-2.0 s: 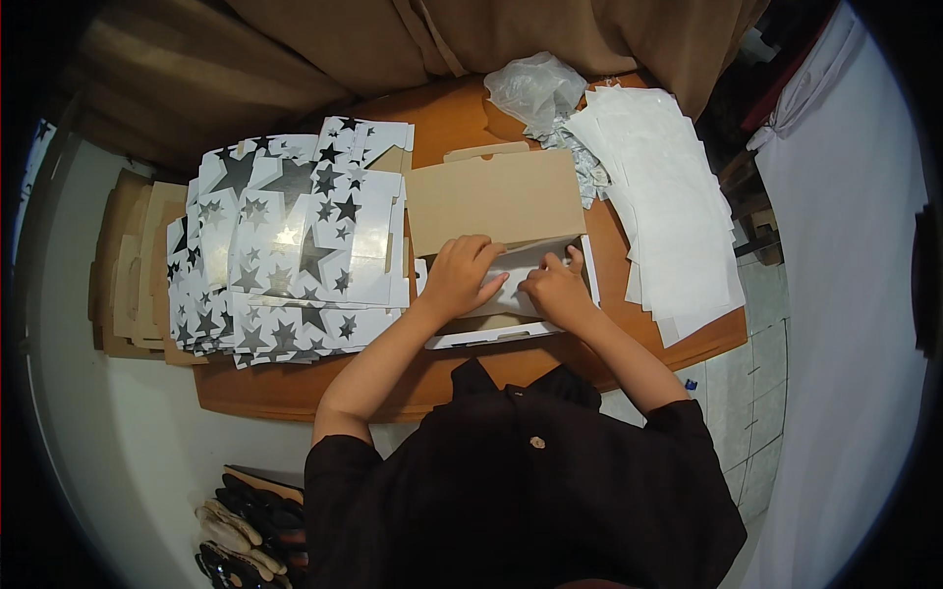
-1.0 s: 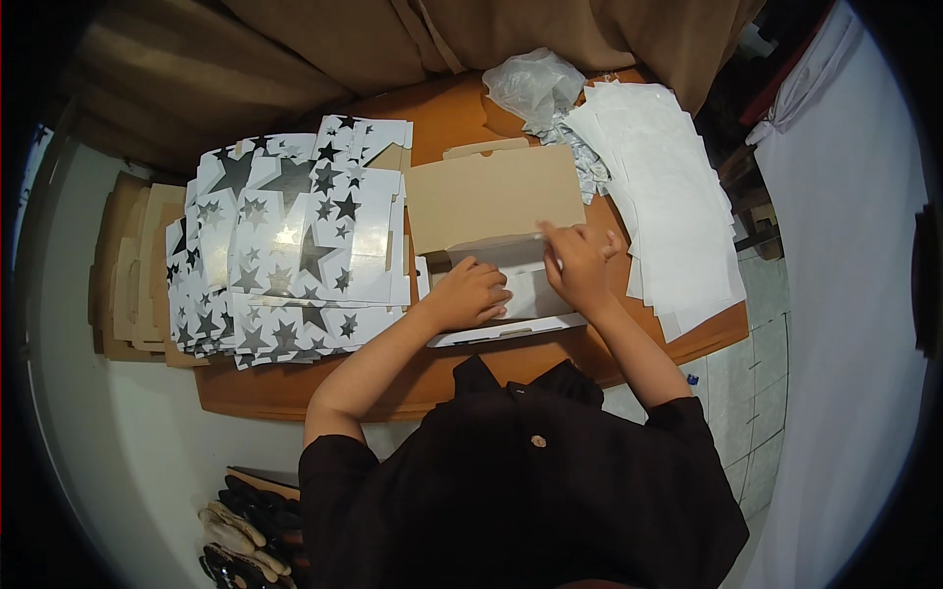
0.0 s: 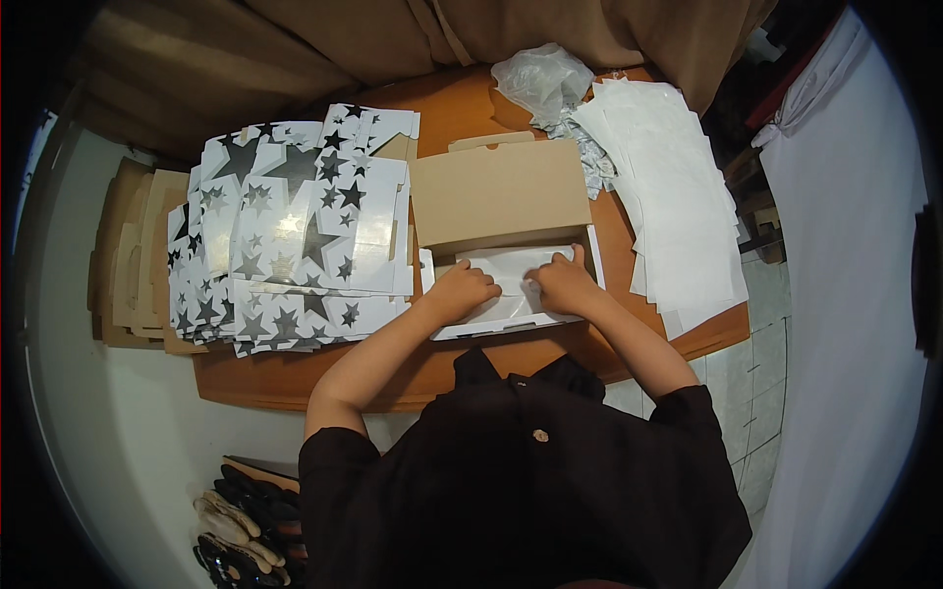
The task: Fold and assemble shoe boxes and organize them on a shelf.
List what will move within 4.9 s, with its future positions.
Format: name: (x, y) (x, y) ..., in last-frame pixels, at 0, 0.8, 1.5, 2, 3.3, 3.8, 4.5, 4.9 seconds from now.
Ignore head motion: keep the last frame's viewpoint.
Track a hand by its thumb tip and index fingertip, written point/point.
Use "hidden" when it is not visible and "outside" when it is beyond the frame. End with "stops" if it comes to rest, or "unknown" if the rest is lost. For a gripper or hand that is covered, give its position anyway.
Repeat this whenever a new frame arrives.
star-patterned shoe box: (505, 240) (506, 241) (510, 280) (502, 278) (502, 267) (506, 266) (504, 262) (506, 277)
left hand: (484, 299)/(491, 296) (465, 337)/(458, 324) (477, 344)/(479, 336) (487, 343)/(490, 340) (476, 325)/(474, 312) (500, 323)/(489, 300) (498, 315)/(500, 301) (485, 313)/(489, 299)
right hand: (548, 293)/(536, 286) (580, 178)/(598, 162) (562, 303)/(598, 257) (552, 323)/(576, 296) (546, 321)/(540, 313) (522, 319)/(527, 308) (526, 314)/(519, 305) (564, 315)/(610, 263)

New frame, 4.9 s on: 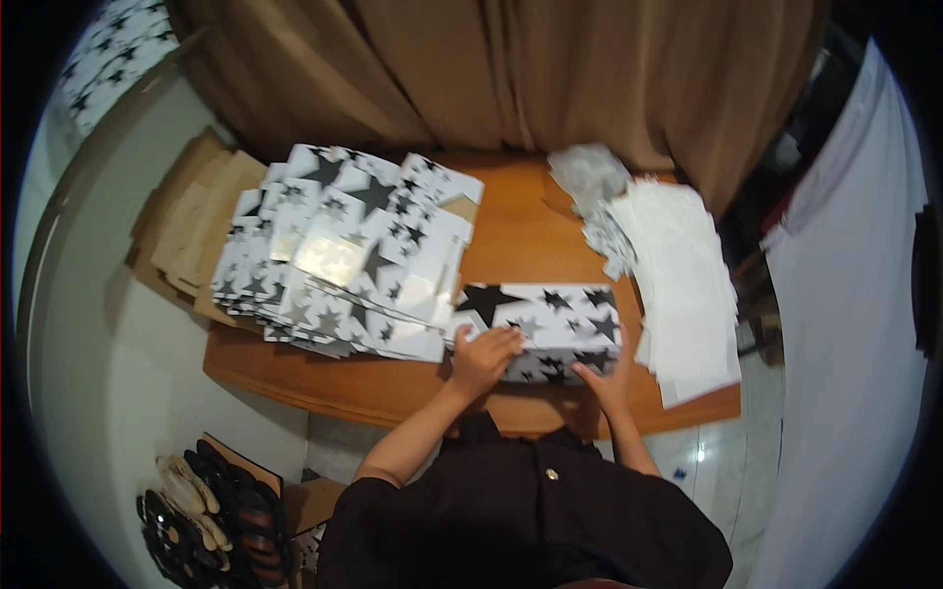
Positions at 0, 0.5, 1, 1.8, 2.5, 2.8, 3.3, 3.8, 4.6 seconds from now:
star-patterned shoe box: (538, 327) (458, 263) (219, 16) hidden hidden hidden hidden hidden hidden
left hand: (515, 351)/(521, 339) (436, 305)/(437, 289) (150, 179)/(143, 159) (115, 137)/(103, 115) (114, 137)/(106, 125) (119, 133)/(111, 118) (127, 150)/(125, 136) (298, 302)/(298, 284) (376, 324)/(375, 310)
right hand: (580, 365)/(625, 328) (539, 325)/(597, 272) (280, 13)/outside unknown

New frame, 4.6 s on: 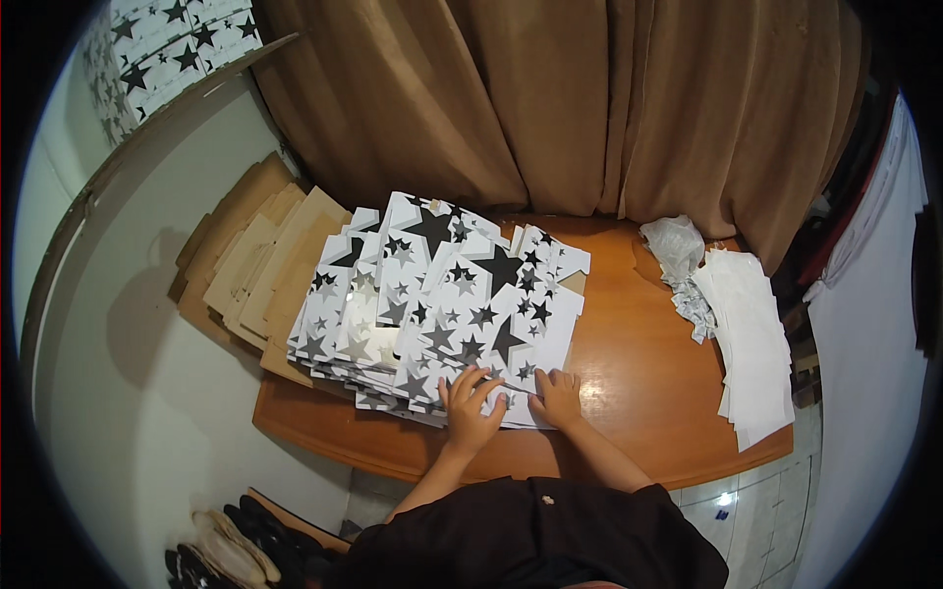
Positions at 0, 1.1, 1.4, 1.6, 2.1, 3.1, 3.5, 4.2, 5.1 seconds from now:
star-patterned shoe box: (489, 321) (588, 304) (616, 336) (616, 353) (624, 376) (595, 393) (608, 387) (621, 384) (626, 390)
left hand: (504, 399)/(504, 385) (503, 309)/(501, 303) (492, 321)/(499, 310) (500, 331)/(509, 319) (521, 350)/(539, 345) (525, 349)/(534, 366) (521, 339)/(530, 362) (555, 351)/(556, 332) (520, 381)/(529, 354)
right hand: (534, 399)/(542, 373) (705, 390)/(720, 378) (747, 360)/(748, 339) (748, 369)/(745, 348) (716, 399)/(705, 375) (695, 370)/(664, 368) (708, 381)/(687, 376) (672, 393)/(703, 362) (705, 411)/(701, 383)

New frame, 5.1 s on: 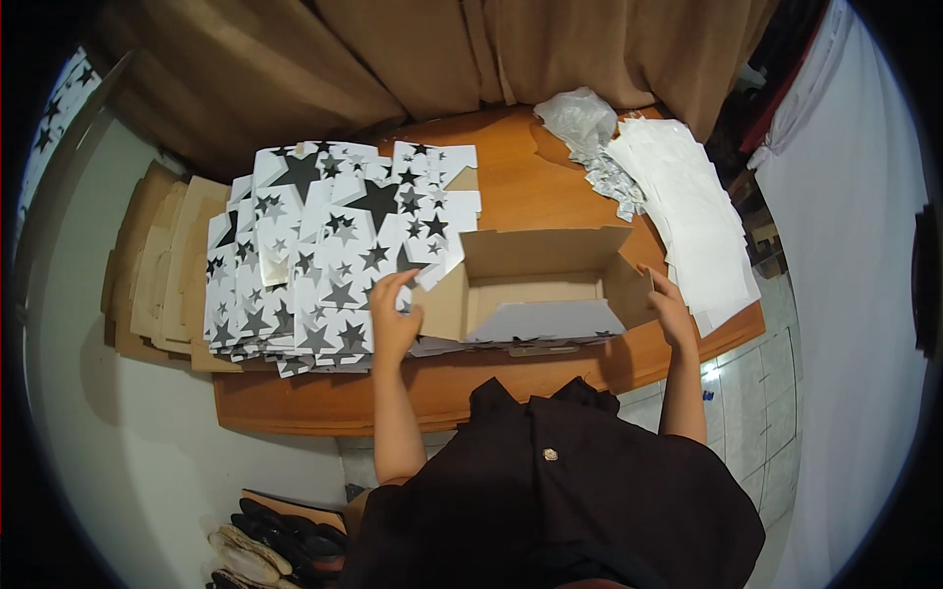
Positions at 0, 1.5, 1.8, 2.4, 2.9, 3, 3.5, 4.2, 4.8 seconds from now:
star-patterned shoe box: (538, 292) (538, 313) (539, 314) (538, 309) (536, 306) (535, 306) (538, 299) (539, 297) (564, 286)
left hand: (416, 307)/(417, 275) (542, 363)/(534, 315) (546, 359)/(539, 315) (457, 304)/(415, 276) (497, 319)/(449, 280) (492, 314)/(446, 281) (501, 328)/(455, 290) (498, 325)/(460, 290) (439, 327)/(476, 312)
right hand: (645, 300)/(635, 268) (607, 301)/(622, 258) (601, 308)/(620, 260) (599, 346)/(620, 273) (603, 346)/(614, 284) (602, 341)/(614, 281) (577, 333)/(584, 299) (573, 341)/(570, 313) (508, 345)/(488, 320)

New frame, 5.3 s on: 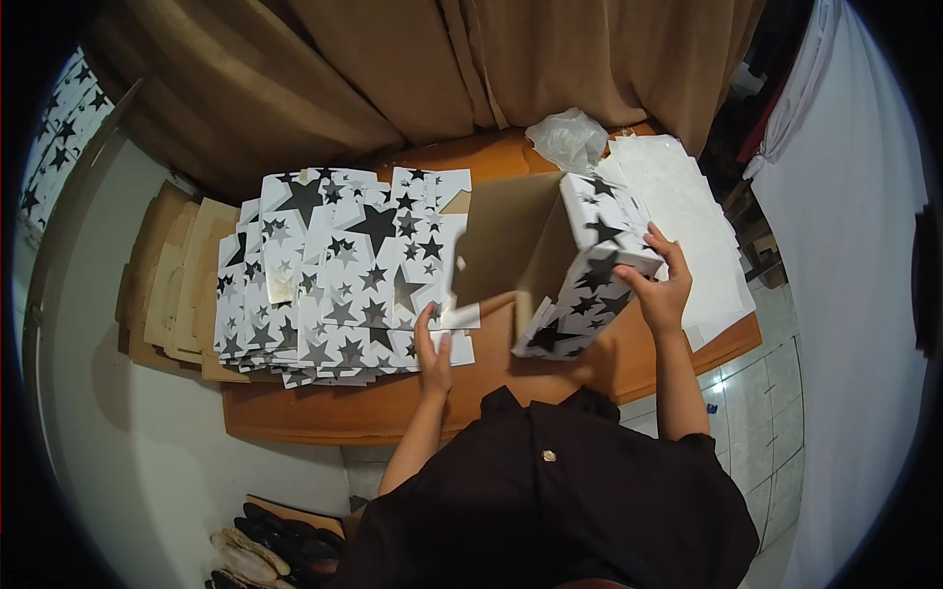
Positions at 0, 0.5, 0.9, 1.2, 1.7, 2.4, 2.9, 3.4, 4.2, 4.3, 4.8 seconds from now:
star-patterned shoe box: (557, 265) (543, 301) (545, 283) (542, 282) (539, 278) (549, 269) (542, 271) stops
white tissue paper sheet: hidden hidden hidden hidden (686, 234) (689, 234) (699, 244) (655, 271) (544, 291) (544, 296) (556, 315)
left hand: (450, 333)/(430, 306) (493, 305)/(467, 266) (466, 289)/(457, 269) (484, 343)/(485, 316) (488, 351)/(492, 325) (550, 332)/(544, 314) (658, 326)/(653, 300) (628, 282)/(632, 254) (546, 324)/(547, 303) (546, 325)/(546, 306) (559, 328)/(556, 309)
right hand: (611, 277)/(639, 246) (629, 350)/(630, 335) (623, 335)/(629, 316) (630, 319)/(629, 307) (621, 329)/(615, 324) (668, 327)/(671, 306) (683, 322)/(683, 311) (685, 318)/(685, 303) (615, 326)/(619, 308) (624, 300)/(626, 291) (612, 242)/(614, 230)

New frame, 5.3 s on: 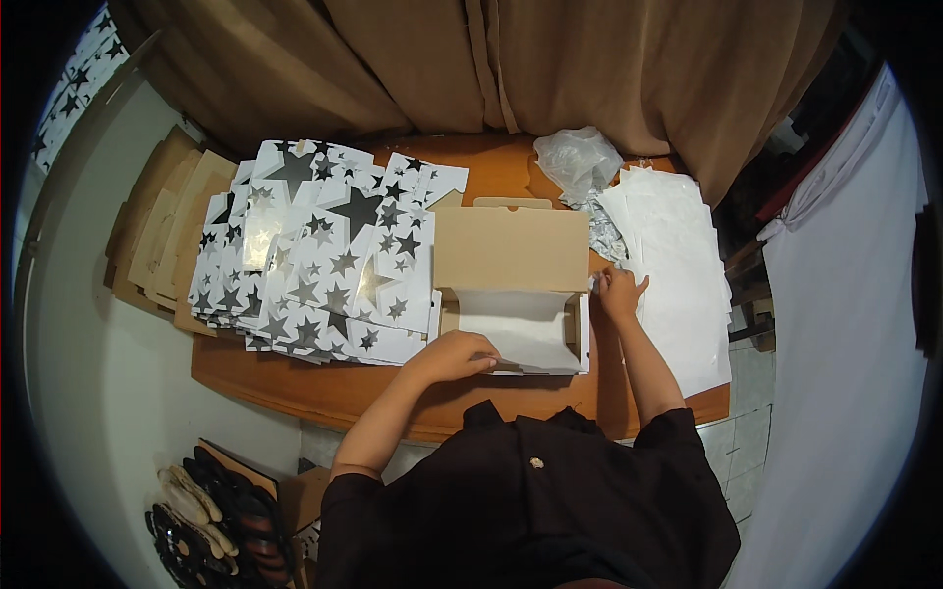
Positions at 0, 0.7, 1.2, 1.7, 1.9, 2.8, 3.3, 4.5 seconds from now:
small silica gel packet: (600, 275) (546, 302) (543, 299) (541, 297) (540, 296) (549, 285) (537, 303) (519, 326)
left hand: (494, 370)/(496, 356) (492, 373)/(506, 347) (491, 376)/(502, 367) (492, 340)/(492, 337) (501, 327)/(502, 316) (488, 311)/(503, 292) (477, 337)/(493, 330) (450, 333)/(446, 302)
right hand: (604, 279)/(606, 275) (551, 328)/(541, 307) (504, 352)/(493, 354) (548, 337)/(538, 336) (544, 316)/(538, 303) (547, 312)/(544, 296) (541, 321)/(537, 312) (582, 312)/(584, 288)

